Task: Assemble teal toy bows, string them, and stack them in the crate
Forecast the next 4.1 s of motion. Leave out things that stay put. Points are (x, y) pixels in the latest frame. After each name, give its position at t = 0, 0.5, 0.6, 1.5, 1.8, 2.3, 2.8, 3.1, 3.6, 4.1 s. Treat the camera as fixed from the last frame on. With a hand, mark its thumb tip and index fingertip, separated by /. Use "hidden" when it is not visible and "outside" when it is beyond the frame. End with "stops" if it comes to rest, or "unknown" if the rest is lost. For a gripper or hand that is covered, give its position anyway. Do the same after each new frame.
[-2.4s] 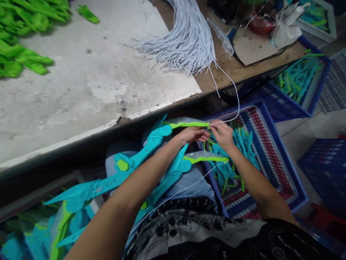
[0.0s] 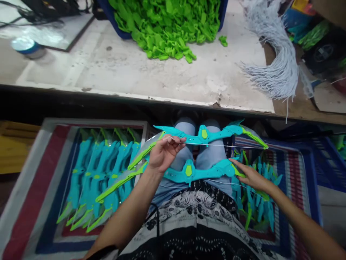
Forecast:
teal and green toy bow: (204, 134) (196, 136) (199, 134) (205, 140) (204, 140) (175, 151) (156, 156) (161, 154) (153, 149) (147, 141)
white bowstring: (222, 146) (221, 159) (210, 165) (160, 148) (160, 147) (154, 163) (155, 167) (161, 159) (165, 166) (172, 178)
left hand: (171, 136)/(170, 143) (182, 154)/(180, 155) (177, 154)/(176, 158) (107, 115)/(116, 117) (108, 116)/(117, 118) (112, 126)/(112, 124) (117, 127)/(117, 124) (120, 126)/(121, 123) (119, 120)/(120, 121) (103, 119)/(110, 122)
right hand: (237, 177)/(228, 159) (196, 146)/(191, 136) (186, 144)/(177, 134) (189, 136)/(179, 130) (189, 136)/(179, 130) (169, 134)/(167, 127) (109, 122)/(121, 123) (118, 112)/(126, 114) (116, 130)/(119, 131) (111, 119)/(113, 123)

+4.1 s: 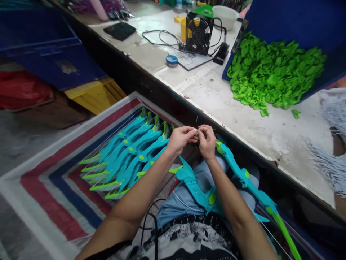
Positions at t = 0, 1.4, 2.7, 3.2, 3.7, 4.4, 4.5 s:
teal and green toy bow: (246, 176) (252, 178) (255, 182) stops
teal and green toy bow: (212, 199) (212, 199) (207, 204) (216, 209) (218, 210) (220, 215) (220, 215)
white bowstring: (265, 225) (263, 224) (228, 203) stops
white bowstring: hidden hidden (194, 205) (204, 225) (205, 223) stops
left hand: (200, 130)/(196, 132) (200, 142)/(199, 143) (175, 186)/(172, 191) (165, 165)/(162, 164) (167, 151)/(165, 155) (169, 151)/(166, 143) (169, 151)/(166, 145)
right hand: (199, 131)/(198, 133) (201, 142)/(198, 143) (174, 171)/(167, 162) (179, 179)/(175, 164) stops

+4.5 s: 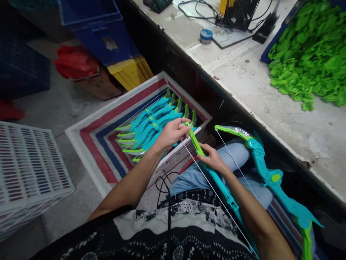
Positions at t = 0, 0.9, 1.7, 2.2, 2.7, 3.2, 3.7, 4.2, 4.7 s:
teal and green toy bow: (276, 178) (276, 178) (276, 178) (276, 178) (276, 178) (276, 178) (276, 178) (268, 178) (262, 169)
teal and green toy bow: (230, 199) (229, 194) (236, 194) (237, 194) (239, 199) (235, 198) (234, 201) (236, 199) (235, 203)
white bowstring: (250, 186) (250, 186) (250, 186) (250, 186) (250, 186) (250, 186) (250, 186) (250, 186) (281, 161)
white bowstring: (221, 199) (218, 109) (229, 197) (236, 202) (230, 197) (227, 200) (217, 196) (215, 196) (261, 202)
left hand: (195, 127)/(192, 122) (199, 125)/(201, 127) (207, 118)/(204, 120) (208, 115)/(201, 119) (210, 124)/(209, 124) (209, 124)/(207, 126) (202, 128)/(204, 130) (193, 158)/(195, 157) (225, 187)/(233, 181)
right hand: (196, 156)/(194, 144) (237, 94)/(235, 98) (209, 120)/(206, 123) (207, 121)/(202, 117) (208, 122)/(206, 124) (211, 123)/(208, 127) (207, 126)/(204, 130) (256, 164)/(266, 156) (264, 176)/(260, 166)

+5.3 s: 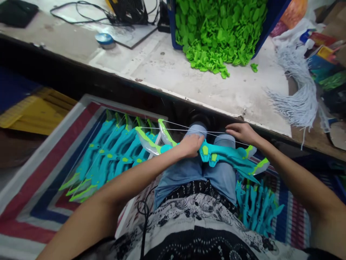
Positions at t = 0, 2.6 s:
teal and green toy bow: (214, 155) (78, 147)
teal and green toy bow: (205, 151) (94, 153)
white bowstring: (208, 131) (67, 145)
left hand: (196, 154)/(203, 141) (86, 151)/(82, 149)
right hand: (226, 130)/(224, 129) (118, 85)/(89, 67)

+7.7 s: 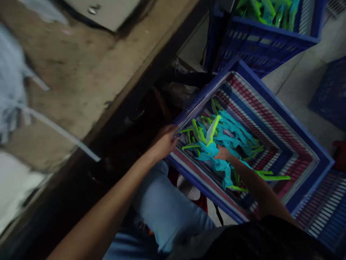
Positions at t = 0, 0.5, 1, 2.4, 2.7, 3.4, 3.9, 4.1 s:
teal and green toy bow: (222, 155) (196, 193) outside outside outside outside outside outside
teal and green toy bow: (224, 163) (199, 202) outside outside outside stops
teal and green toy bow: (227, 170) (202, 215) outside outside outside stops
white bowstring: hidden hidden hidden hidden hidden outside (42, 222) (53, 185)
left hand: (177, 138)/(180, 127) outside unknown

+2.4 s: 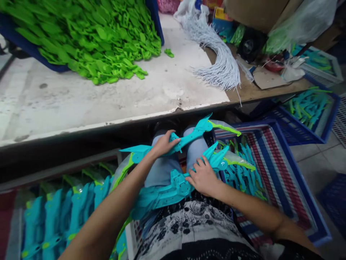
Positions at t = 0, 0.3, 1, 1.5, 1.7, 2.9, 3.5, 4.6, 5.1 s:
teal and green toy bow: (173, 142) (174, 142) (177, 142) (174, 142) (173, 141) (177, 144) (175, 142) (179, 135) (179, 136)
white bowstring: (238, 95) (238, 95) (237, 95) (255, 104) (253, 102) (205, 129) (192, 145) (139, 154) (142, 154)
left hand: (180, 139)/(175, 131) (180, 138)/(174, 132) (214, 139)/(214, 134) (230, 137)/(228, 138) (233, 138)/(234, 138) (157, 128)/(155, 136) (158, 157)/(158, 158) (54, 158)/(61, 159) (57, 155)/(65, 157)
right hand: (184, 180)/(190, 173) (205, 140)/(202, 140) (237, 106)/(237, 105) (245, 134)/(245, 135) (243, 134)/(242, 136) (240, 137)/(249, 122) (172, 153)/(163, 145) (170, 141)/(153, 138) (170, 141)/(154, 138)

